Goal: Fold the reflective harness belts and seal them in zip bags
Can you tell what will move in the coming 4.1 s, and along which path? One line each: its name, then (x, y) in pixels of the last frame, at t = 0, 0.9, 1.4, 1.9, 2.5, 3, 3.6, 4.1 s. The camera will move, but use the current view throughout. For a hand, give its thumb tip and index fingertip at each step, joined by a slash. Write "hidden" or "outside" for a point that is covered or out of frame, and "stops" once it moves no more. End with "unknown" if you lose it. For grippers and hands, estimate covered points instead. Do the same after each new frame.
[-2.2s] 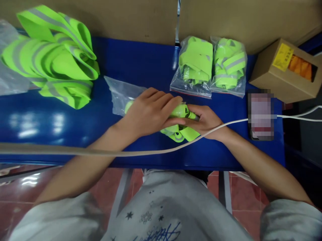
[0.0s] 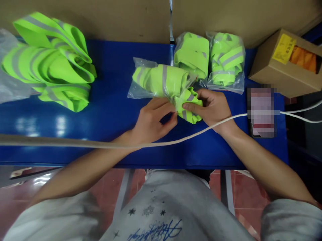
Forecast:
folded neon green reflective harness belt: (169, 87) (161, 107) (161, 105) (155, 103) (153, 103) (159, 102) (171, 93) (170, 103)
clear plastic zip bag: (158, 80) (151, 99) (146, 97) (150, 98) (153, 102) (159, 102) (172, 94) (170, 104)
left hand: (176, 113)/(175, 116) (177, 121)/(180, 91) (179, 116)/(181, 86) (181, 128)/(184, 92) (180, 122)/(188, 101) (186, 126)/(191, 121) (168, 112)/(176, 98) (168, 110)/(177, 104)
right hand: (179, 105)/(191, 106) (172, 115)/(184, 115) (179, 121)/(172, 105) (174, 122)/(172, 101) (175, 111)/(186, 104) (177, 115)/(176, 105) (182, 115)/(181, 100) (182, 120)/(178, 109)

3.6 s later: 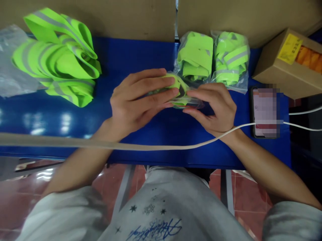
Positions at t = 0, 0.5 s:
folded neon green reflective harness belt: (174, 90) (172, 99)
clear plastic zip bag: (175, 91) (172, 101)
left hand: (170, 109)/(179, 94) (170, 107)/(180, 101)
right hand: (185, 112)/(184, 97) (184, 117)/(180, 107)

